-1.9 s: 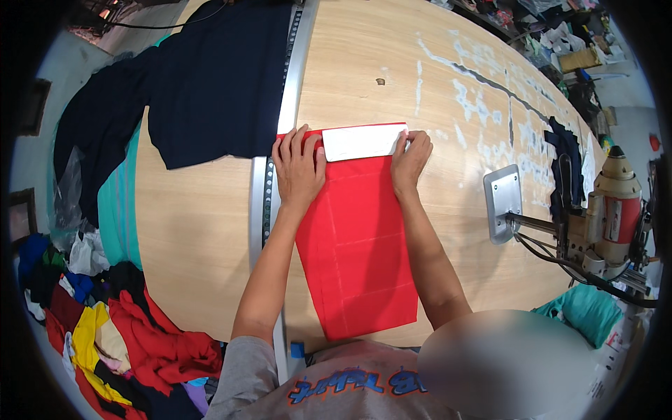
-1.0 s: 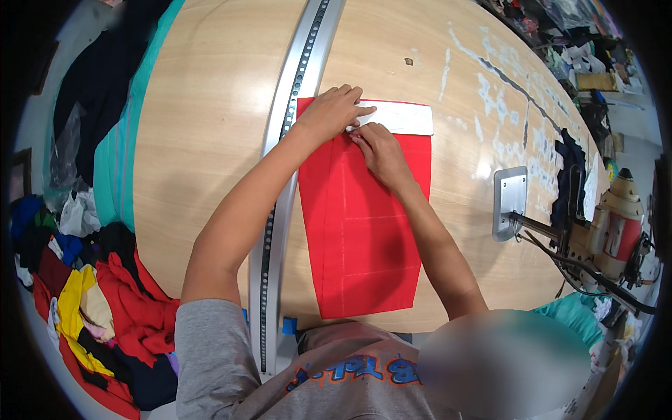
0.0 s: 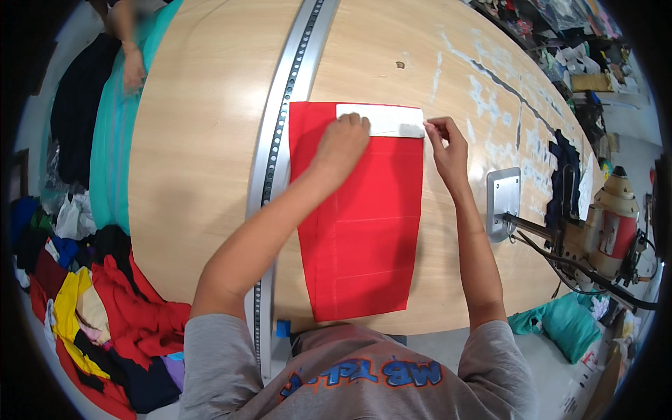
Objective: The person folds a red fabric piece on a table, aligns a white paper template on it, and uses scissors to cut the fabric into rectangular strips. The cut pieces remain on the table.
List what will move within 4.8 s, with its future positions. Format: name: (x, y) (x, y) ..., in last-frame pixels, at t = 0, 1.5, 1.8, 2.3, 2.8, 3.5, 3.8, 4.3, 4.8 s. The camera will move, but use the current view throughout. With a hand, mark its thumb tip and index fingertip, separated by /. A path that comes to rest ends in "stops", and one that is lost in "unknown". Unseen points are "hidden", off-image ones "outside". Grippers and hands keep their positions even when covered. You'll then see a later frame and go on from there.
red fabric piece: (359, 210) (359, 210) (359, 210) (359, 210) (359, 210) (359, 217) (357, 213) (357, 229) (383, 252)
white paper template: (381, 121) (386, 117) (394, 113) (459, 135) (437, 230) (445, 239) (445, 239) (444, 237) (492, 276)
small piece of tailor's chalk: (426, 123) hidden hidden hidden hidden hidden (403, 292) hidden hidden
left hand: (353, 137)/(359, 120) (382, 150)/(374, 126) (383, 145)/(375, 122) (359, 205)/(363, 183) (261, 278)/(260, 268) (323, 291)/(309, 279) (319, 282)/(306, 275) (343, 307)/(341, 297) (393, 309)/(390, 301)
right hand: (428, 126)/(429, 124) (412, 84)/(414, 83) (428, 123)/(427, 124) (479, 167)/(475, 159) (439, 255)/(435, 245) (417, 279)/(416, 277) (406, 275)/(404, 275) (425, 255)/(427, 248) (473, 286)/(474, 281)

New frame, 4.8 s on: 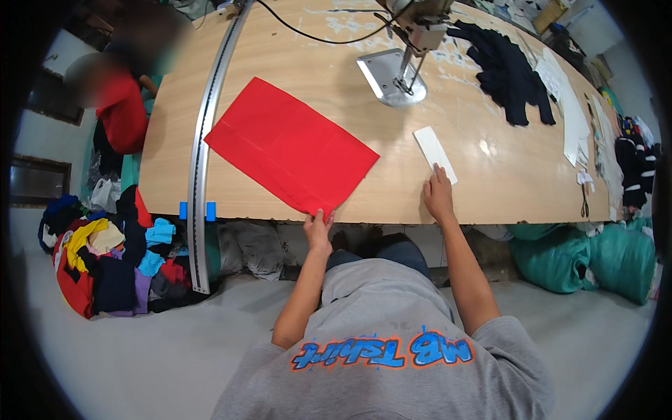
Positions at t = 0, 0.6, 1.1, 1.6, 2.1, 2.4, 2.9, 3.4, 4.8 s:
red fabric piece: (294, 147) (318, 156) (389, 159) (418, 166) (420, 181) stops
white paper template: (435, 154) (491, 146) (505, 141) stops
black-handled scissors: (584, 202) (584, 202) (584, 202) (584, 202) (584, 202) (580, 199) (577, 205) hidden (530, 201)
small piece of tailor's chalk: hidden hidden (536, 233) (555, 193) stops
left hand: (321, 207)/(321, 205) (376, 187)/(376, 188) (451, 173)/(452, 175) (463, 193)/(463, 196) (462, 216)/(456, 218) (501, 191)/(492, 181) (499, 168)/(489, 158) (457, 225)/(455, 219) (457, 227)/(456, 223)
right hand: (426, 182)/(429, 179) (502, 164)/(500, 162) (535, 230)/(532, 231) (546, 193)/(545, 192) (560, 192)/(561, 187) (568, 207)/(573, 196) (565, 217)/(569, 210) (569, 201)/(565, 196) (524, 200)/(533, 196)

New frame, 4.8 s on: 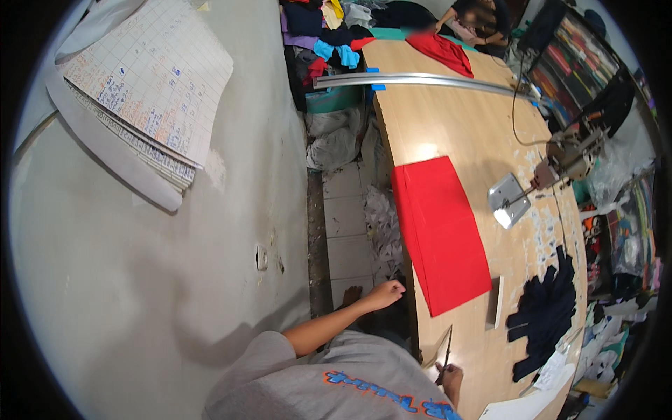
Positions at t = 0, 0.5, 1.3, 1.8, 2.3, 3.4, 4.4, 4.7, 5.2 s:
red fabric piece: (441, 233) (441, 233) (442, 237) (440, 236) (440, 243) (441, 250) stops
black-handled scissors: (446, 357) (464, 347) (473, 352) (470, 359) (462, 353) (461, 329) (461, 331) (460, 325) (458, 323)
left hand: (400, 290)/(402, 291) (417, 315)/(414, 314) (417, 303)/(411, 302) (424, 305)/(417, 307) (419, 311)/(415, 314) (423, 316)/(420, 318) stops
right hand: (437, 364)/(442, 374) (440, 357)/(445, 363) (442, 356)/(445, 365) (442, 362)/(444, 368) (439, 360)/(443, 366) (441, 340)/(443, 346) (440, 342)/(447, 348) (440, 333)/(440, 342) (439, 332)/(442, 340)

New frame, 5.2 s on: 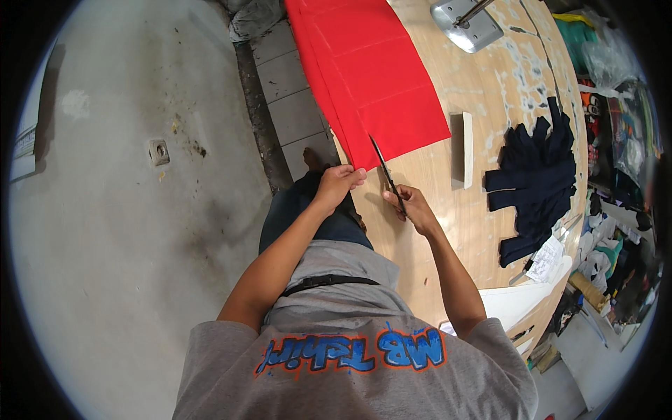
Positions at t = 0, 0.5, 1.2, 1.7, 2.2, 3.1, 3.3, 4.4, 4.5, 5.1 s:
red fabric piece: (368, 79) (368, 77) (364, 64) stops
black-handled scissors: (388, 177) (386, 168) (382, 160) (380, 149) (377, 143) (373, 126) (371, 119) (365, 105) stops
right hand: (384, 191)/(395, 203) (380, 182)/(392, 193) (376, 174)/(388, 186) (374, 159)/(385, 174) (369, 151)/(386, 165) (368, 135)/(383, 148) (364, 125)/(379, 141) (358, 109)/(375, 130) stops

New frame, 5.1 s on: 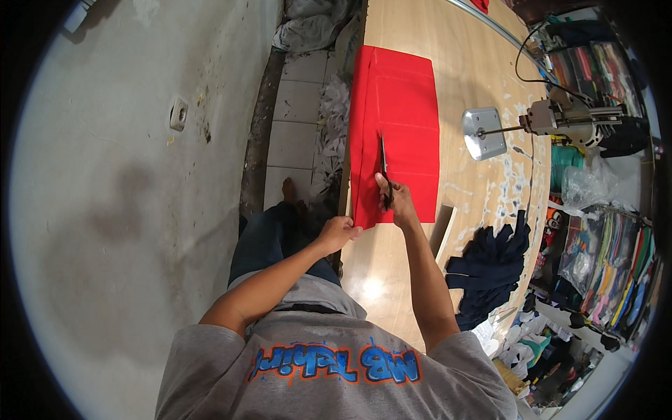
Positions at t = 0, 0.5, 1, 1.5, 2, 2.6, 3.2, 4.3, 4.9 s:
black-handled scissors: (385, 170) (385, 161) (385, 152) (384, 146) (385, 144) (383, 140) (385, 132) (385, 114) (384, 104)
left hand: (362, 229)/(355, 232) (360, 228)/(353, 231) (360, 228)/(353, 231) (360, 229)/(353, 232) (360, 232)/(352, 235) (349, 240)/(339, 241) (351, 184)/(368, 162) stops
right hand: (378, 174)/(385, 192) (376, 162)/(380, 179) (376, 154)/(382, 172) (377, 149)/(383, 167) (379, 147)/(385, 165) (377, 146)/(385, 165) (378, 140)/(389, 157) (378, 117)/(386, 136) (377, 107)/(383, 125)

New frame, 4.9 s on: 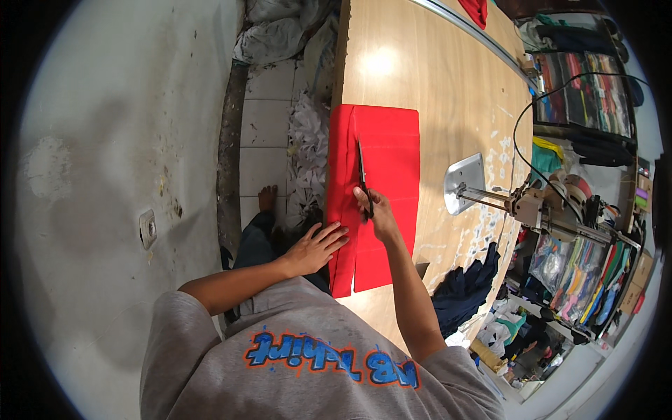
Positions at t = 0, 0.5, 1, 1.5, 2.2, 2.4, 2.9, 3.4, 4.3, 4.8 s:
black-handled scissors: (363, 181) (364, 169) (363, 159) (362, 153) (363, 136) (361, 138) (378, 193) (398, 336) (353, 290) (316, 291)
narrow red fabric strip: hidden hidden hidden hidden (342, 197) (341, 197) (336, 214) (354, 333) (381, 341) (381, 341)
right hand: (356, 188)/(362, 203) (358, 174)/(361, 191) (357, 163)/(363, 182) (356, 157)/(362, 175) (356, 140)/(362, 159) (352, 140)/(361, 158) (362, 214)/(374, 219) (382, 344)/(388, 345) (336, 288)/(329, 304) (302, 283)/(294, 296)

